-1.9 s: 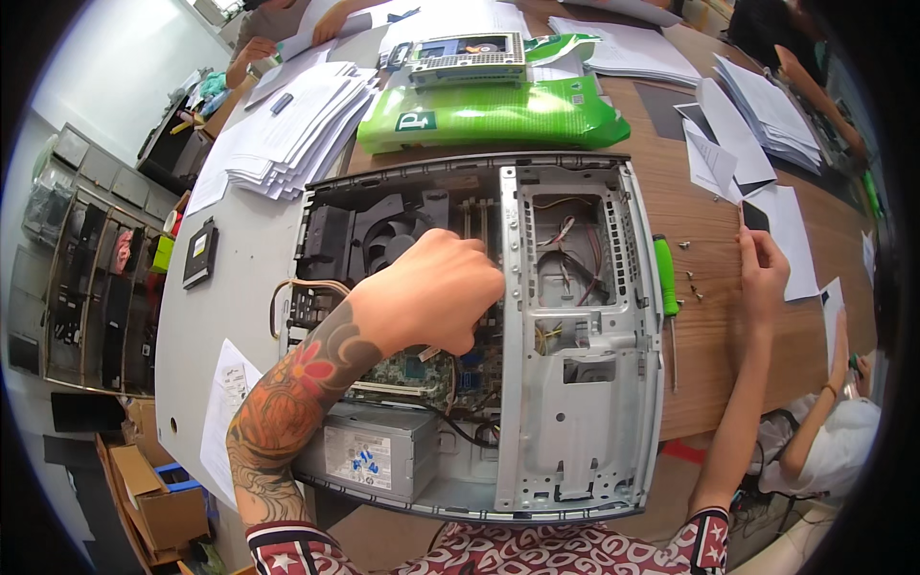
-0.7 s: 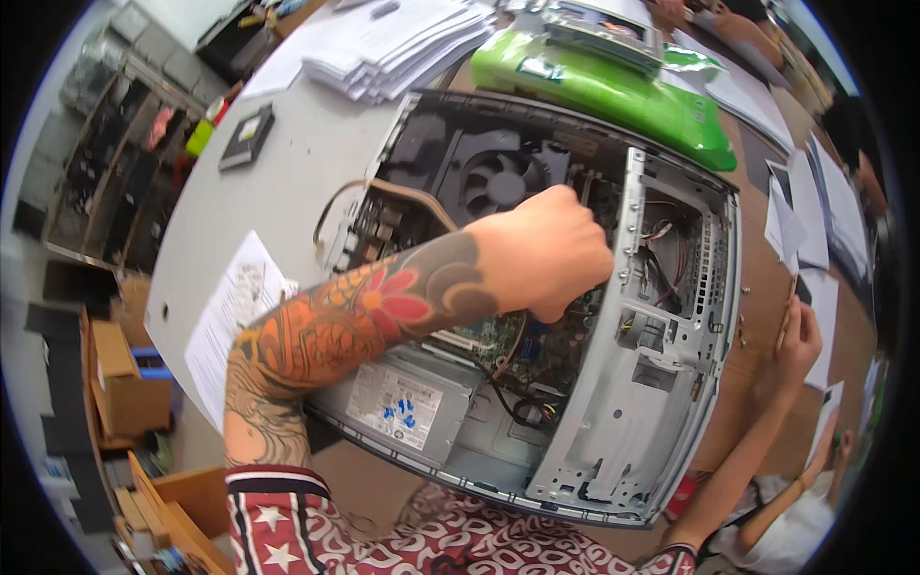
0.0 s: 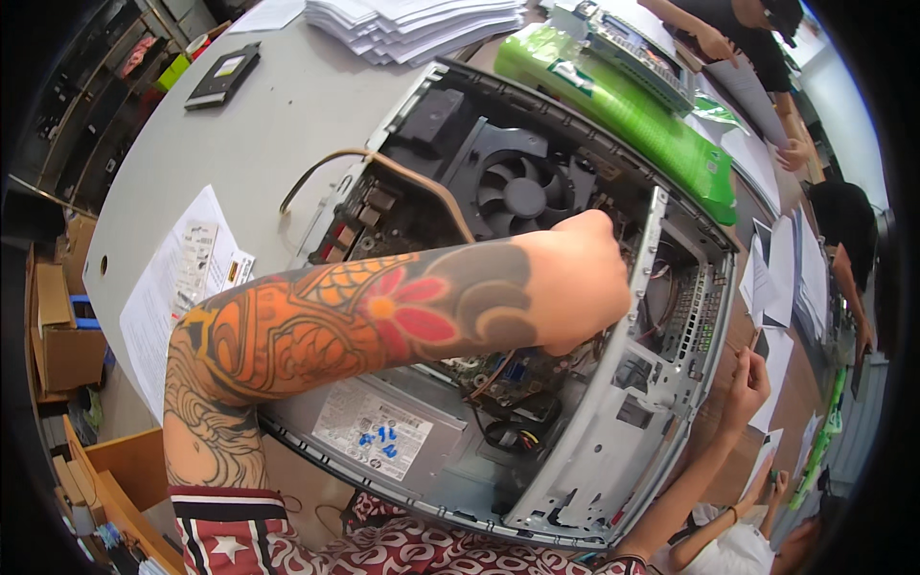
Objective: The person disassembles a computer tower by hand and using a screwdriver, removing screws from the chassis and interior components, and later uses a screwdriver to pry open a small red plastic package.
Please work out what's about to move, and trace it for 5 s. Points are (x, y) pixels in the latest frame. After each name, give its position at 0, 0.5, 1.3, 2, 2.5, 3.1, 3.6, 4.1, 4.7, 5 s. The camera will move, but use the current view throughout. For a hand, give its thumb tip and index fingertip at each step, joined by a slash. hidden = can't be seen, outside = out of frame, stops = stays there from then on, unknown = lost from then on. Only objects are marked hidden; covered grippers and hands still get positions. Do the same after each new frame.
left hand: (540, 328)/(547, 312) (535, 305)/(553, 289) (539, 285)/(544, 285) (537, 295)/(541, 284) (546, 310)/(555, 288) (538, 321)/(542, 294) (533, 307)/(535, 288) (516, 299)/(532, 291) (513, 305)/(523, 291) (534, 295)/(541, 282)

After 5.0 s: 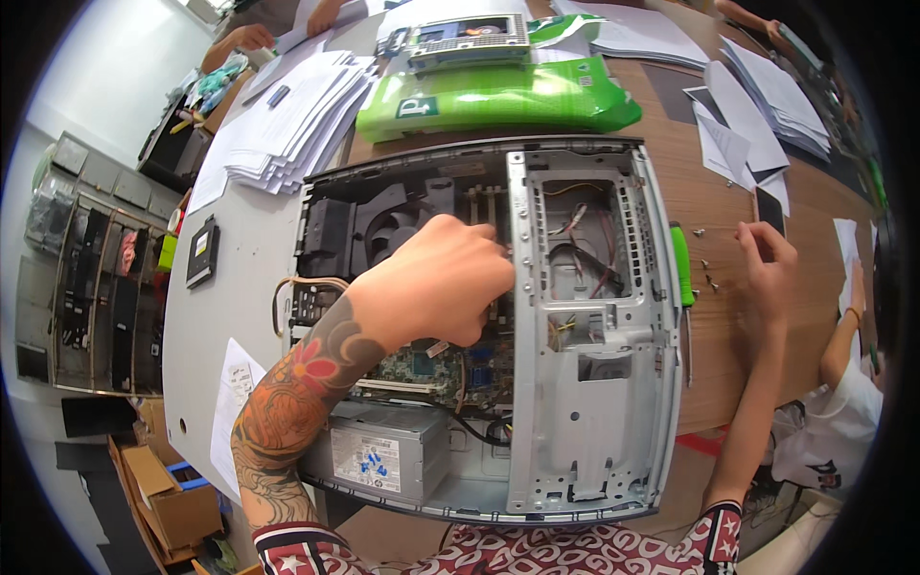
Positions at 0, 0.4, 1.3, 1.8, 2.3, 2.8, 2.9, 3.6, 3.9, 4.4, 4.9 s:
left hand: (470, 307)/(468, 294) (465, 311)/(465, 300) (460, 312)/(461, 301) (440, 328)/(455, 329) (465, 312)/(471, 311) (458, 315)/(471, 309) (460, 321)/(476, 315) (457, 320)/(466, 310) (450, 317)/(458, 309) (458, 321)/(458, 304) (484, 315)/(469, 300)

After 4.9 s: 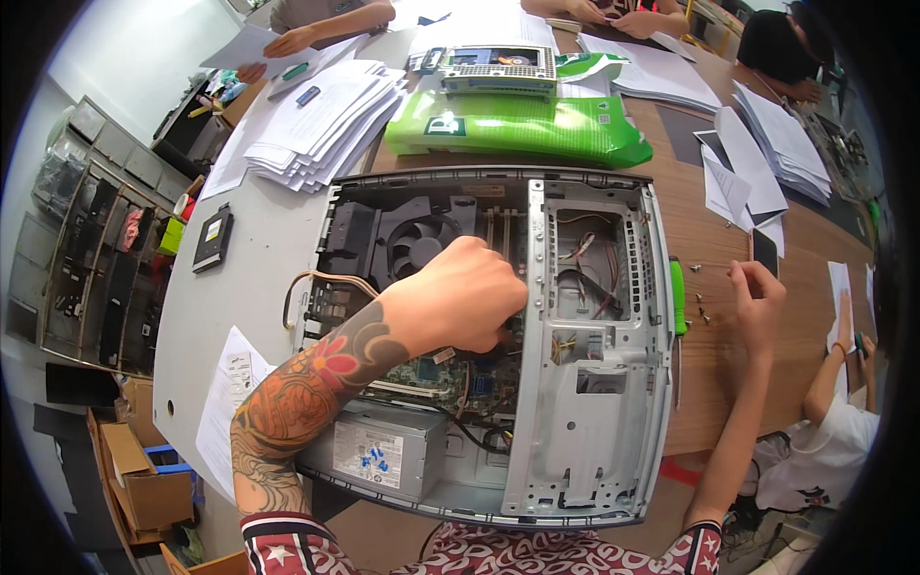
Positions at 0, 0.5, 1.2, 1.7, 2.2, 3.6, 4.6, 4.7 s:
left hand: (489, 329)/(477, 313) (492, 327)/(477, 312) (490, 329)/(482, 319) (494, 328)/(485, 319) (495, 342)/(488, 317) (478, 339)/(487, 318) (466, 329)/(480, 321) (467, 328)/(481, 321)

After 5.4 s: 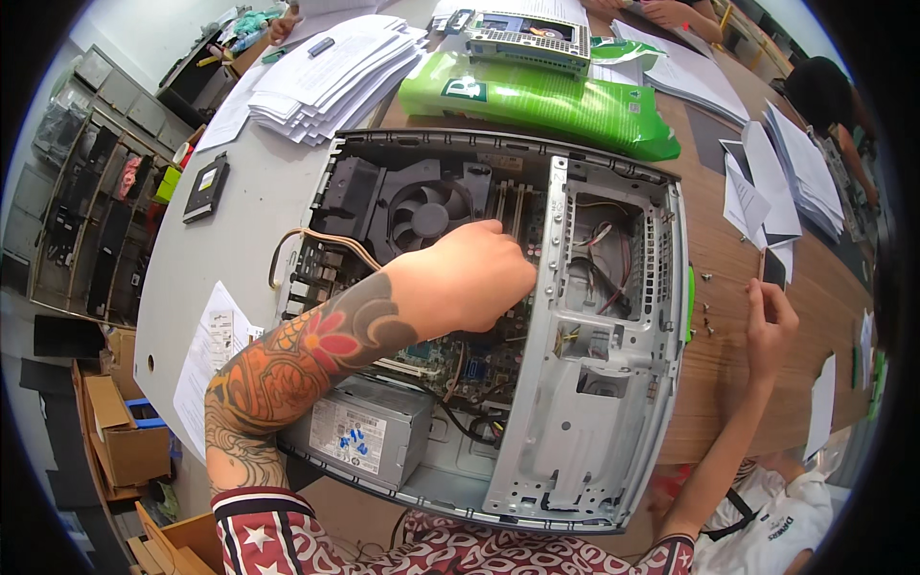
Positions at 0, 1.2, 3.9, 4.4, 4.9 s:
left hand: (469, 309)/(482, 298) (425, 253)/(456, 233) (505, 341)/(489, 309) (528, 311)/(518, 287) (499, 311)/(518, 297)
right hand: (755, 283)/(752, 293) (750, 268)/(744, 268) unknown

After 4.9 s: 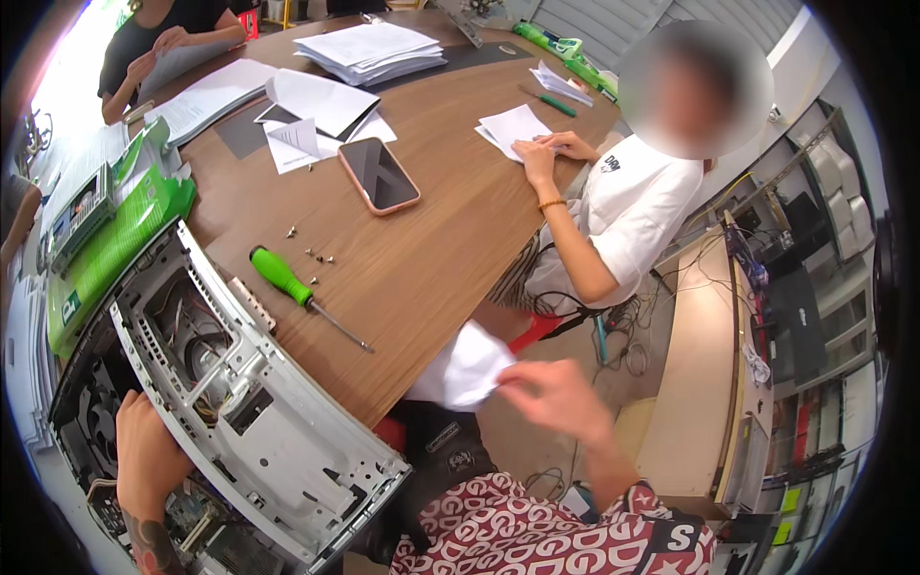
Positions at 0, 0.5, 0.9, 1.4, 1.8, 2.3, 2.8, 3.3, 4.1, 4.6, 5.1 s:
crumpled white paper: (464, 368) (704, 130) (845, 256) (703, 133) (453, 63) (486, 185) (541, 281) (441, 59) (388, 78) hidden hidden
left hand: (200, 433)/(198, 410) (202, 431)/(191, 418) (206, 429)/(193, 417) (224, 404)/(218, 393) (209, 435)/(204, 420) (188, 447)/(186, 435) (185, 449)/(192, 429) (190, 448)/(187, 435) (185, 459)/(189, 439) (183, 455)/(183, 440) (194, 456)/(197, 425)
right hand: (514, 388)/(512, 376) (693, 127)/(701, 127) (818, 219)/(818, 212) unknown

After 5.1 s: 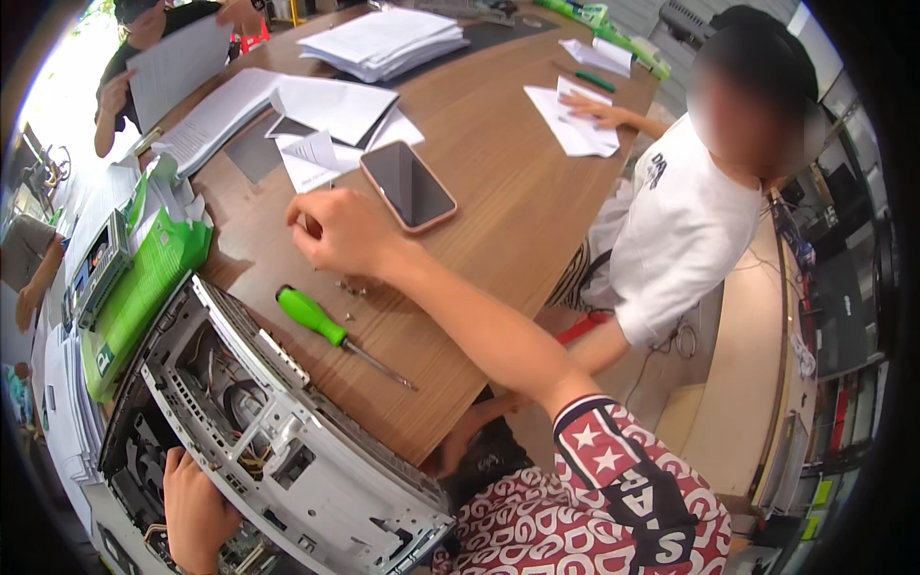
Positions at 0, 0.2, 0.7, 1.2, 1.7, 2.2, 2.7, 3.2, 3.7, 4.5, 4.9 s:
left hand: (243, 488)/(244, 460) (236, 485)/(236, 451) (215, 485)/(211, 455) (235, 486)/(229, 459) (250, 448)/(241, 427) (249, 464)/(246, 456) (250, 476)/(249, 459) (240, 484)/(242, 467) (252, 481)/(250, 464) (249, 479)/(246, 467) (248, 475)/(243, 459)
right hand: (301, 226)/(301, 218) (304, 220)/(303, 211) (295, 206)/(293, 201) (302, 206)/(300, 197) (345, 165)/(340, 163) (341, 190)/(337, 188) (313, 230)/(310, 222) (638, 136)/(614, 129) (802, 234)/(795, 227) (505, 324)/(519, 330) (704, 56)/(702, 67)

